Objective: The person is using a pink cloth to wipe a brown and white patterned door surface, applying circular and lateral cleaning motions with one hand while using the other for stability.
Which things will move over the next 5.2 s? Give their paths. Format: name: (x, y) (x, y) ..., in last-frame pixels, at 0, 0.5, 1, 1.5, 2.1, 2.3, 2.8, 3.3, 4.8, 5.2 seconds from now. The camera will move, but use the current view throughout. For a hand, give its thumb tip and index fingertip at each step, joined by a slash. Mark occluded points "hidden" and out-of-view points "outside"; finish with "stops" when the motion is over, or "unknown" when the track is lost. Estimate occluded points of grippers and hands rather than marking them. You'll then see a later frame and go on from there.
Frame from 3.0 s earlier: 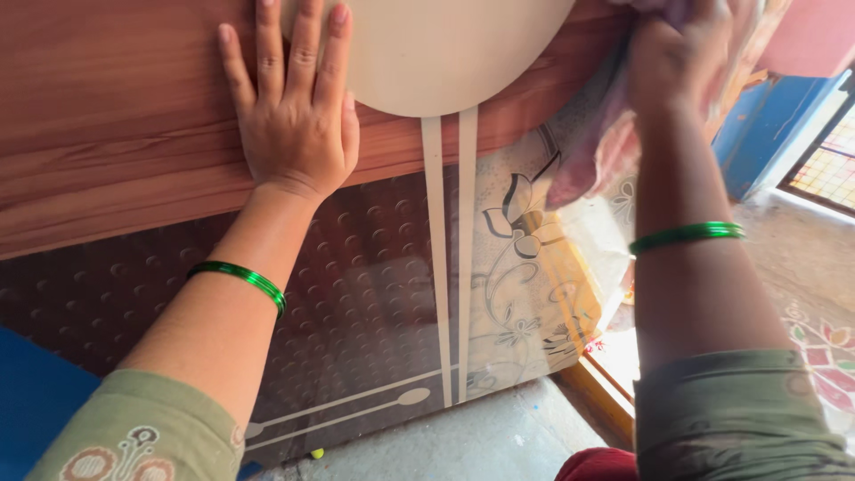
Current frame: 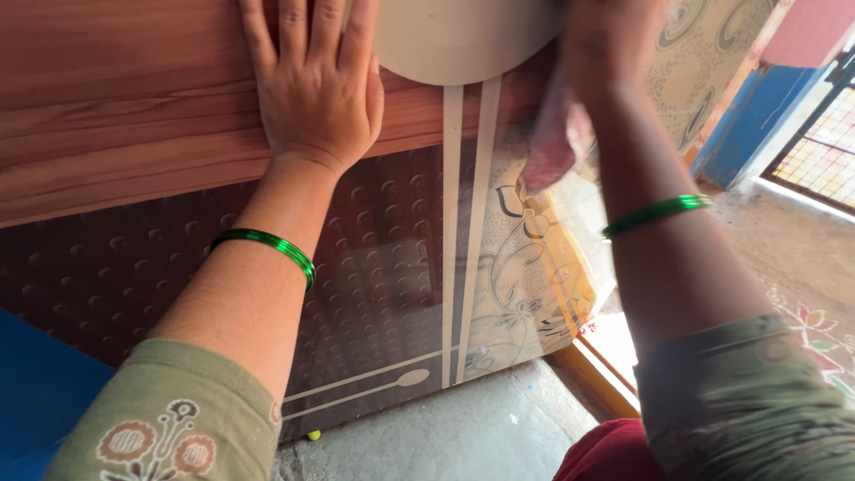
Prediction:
pink cloth: (556, 134) (563, 136) (545, 119) (554, 9) (581, 113) (582, 53) (583, 117) (684, 15) (521, 128) (647, 32)
left hand: (362, 67)/outside (361, 57)/outside (363, 53)/outside (370, 54)/outside (378, 47)/outside (374, 44)/outside (373, 44)/outside (374, 46)/outside (479, 116)/(484, 33) (245, 225)/(101, 158)
right hand: outside outside outside (434, 0)/outside outside outside outside outside outside outside

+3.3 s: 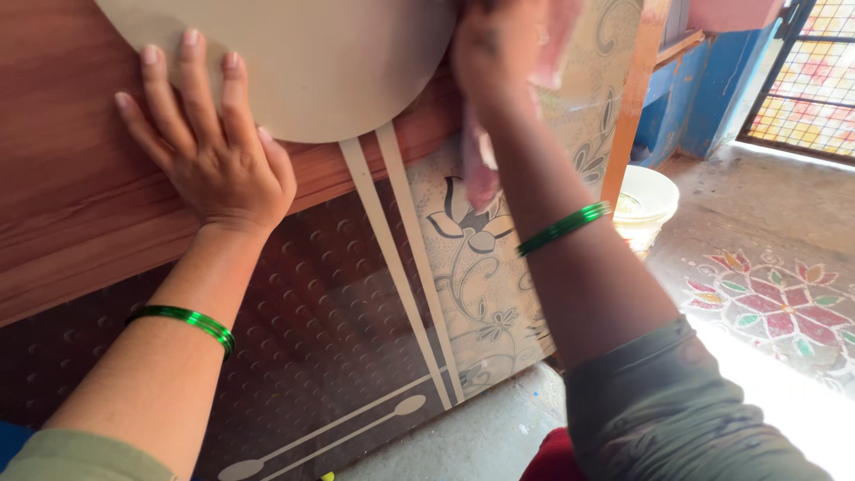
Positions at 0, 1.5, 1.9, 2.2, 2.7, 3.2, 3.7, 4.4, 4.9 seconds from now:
pink cloth: (550, 47) (428, 166) (518, 67) (327, 111) (178, 235) (180, 290) (211, 229) (112, 312) (29, 340)
left hand: (249, 124)/(232, 45) (380, 162)/(360, 94) (175, 295)/(17, 259) (140, 331)/(17, 297) (146, 342)/(53, 310) (126, 344)/(56, 310) (133, 345)/(62, 311) (76, 361)/(76, 354) outside
right hand: (481, 3)/outside (423, 35)/(428, 7) (453, 24)/outside (247, 166)/(226, 129) (227, 225)/(208, 234) (218, 329)/(229, 333) (249, 258)/(232, 261) (152, 339)/(144, 340) (87, 333)/(66, 342)

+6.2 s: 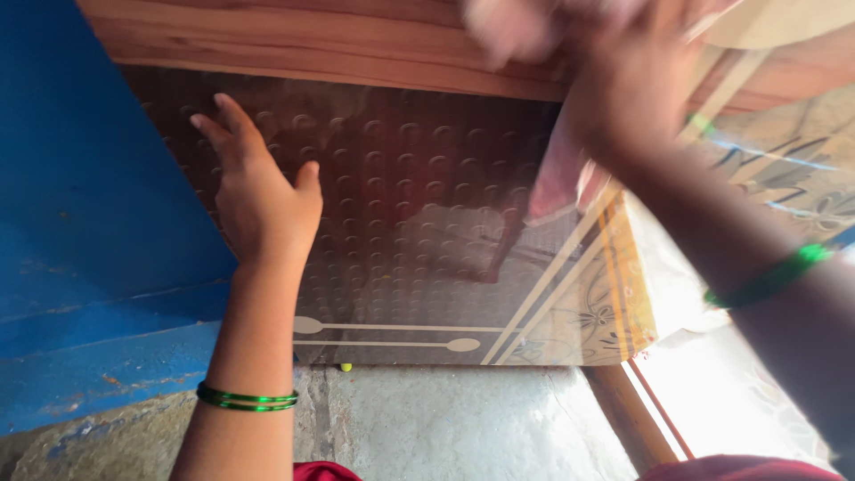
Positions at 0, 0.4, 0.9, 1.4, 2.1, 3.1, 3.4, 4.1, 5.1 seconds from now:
pink cloth: (561, 53) (553, 34) (473, 87) (628, 92) (854, 100) outside outside outside outside
left hand: (313, 168)/(216, 95) (314, 183)/(229, 102) (373, 186)/(340, 84) (374, 181)/(346, 79) outside outside outside outside outside
right hand: (587, 69)/(579, 53) (581, 93)/(568, 86) (503, 126)/(502, 131) unknown

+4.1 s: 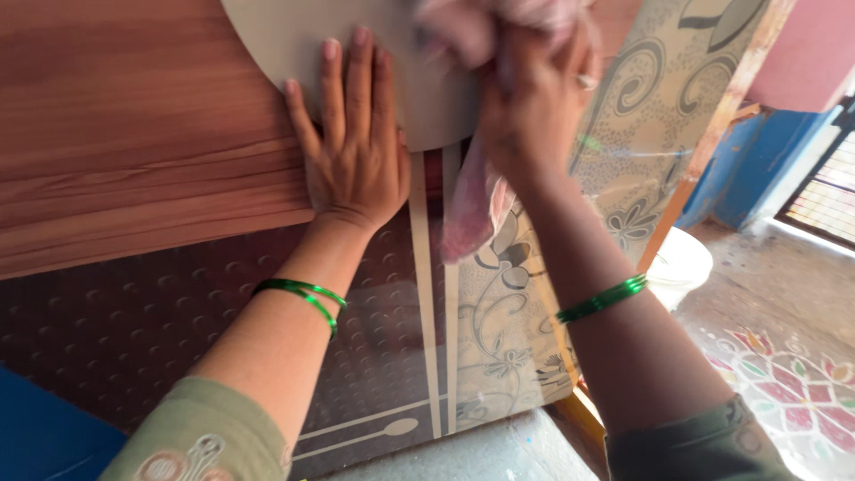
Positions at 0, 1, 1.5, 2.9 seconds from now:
pink cloth: (488, 47) (463, 65) (696, 131) (265, 231)
left hand: (400, 129)/(378, 58) (404, 125)/(382, 58) (417, 124)/(399, 52) (178, 336)/(144, 275)
right hand: (497, 69)/(518, 30) (481, 100)/(481, 68) (664, 127)/(712, 111) (303, 263)/(302, 263)

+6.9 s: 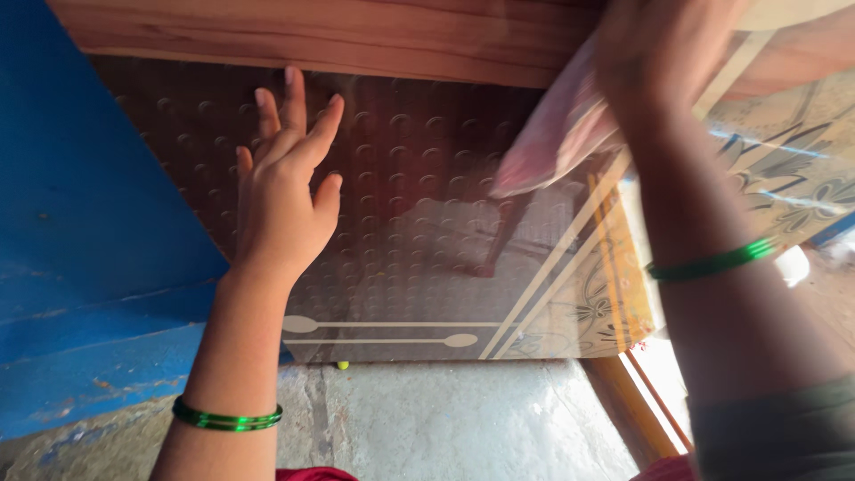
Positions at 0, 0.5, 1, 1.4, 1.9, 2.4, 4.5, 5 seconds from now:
pink cloth: (568, 120) (658, 110) (749, 99) outside outside outside outside outside
left hand: (337, 178)/(346, 102) (376, 114)/(387, 30) unknown

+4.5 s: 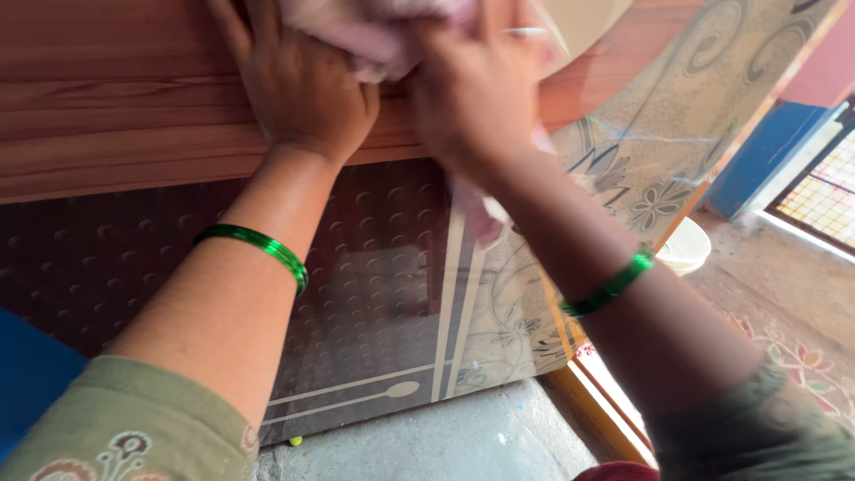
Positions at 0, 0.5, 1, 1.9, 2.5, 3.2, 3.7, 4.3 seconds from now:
pink cloth: (394, 33) (625, 129) (389, 40) (374, 34) (591, 114) (604, 92) (402, 49) (514, 43)
right hand: (457, 41)/(461, 9) (679, 0)/(688, 7) (458, 68)/(447, 46) (407, 99)/(403, 45) (610, 29)/outside (622, 45)/outside (461, 96)/(444, 64) (515, 66)/(527, 3)

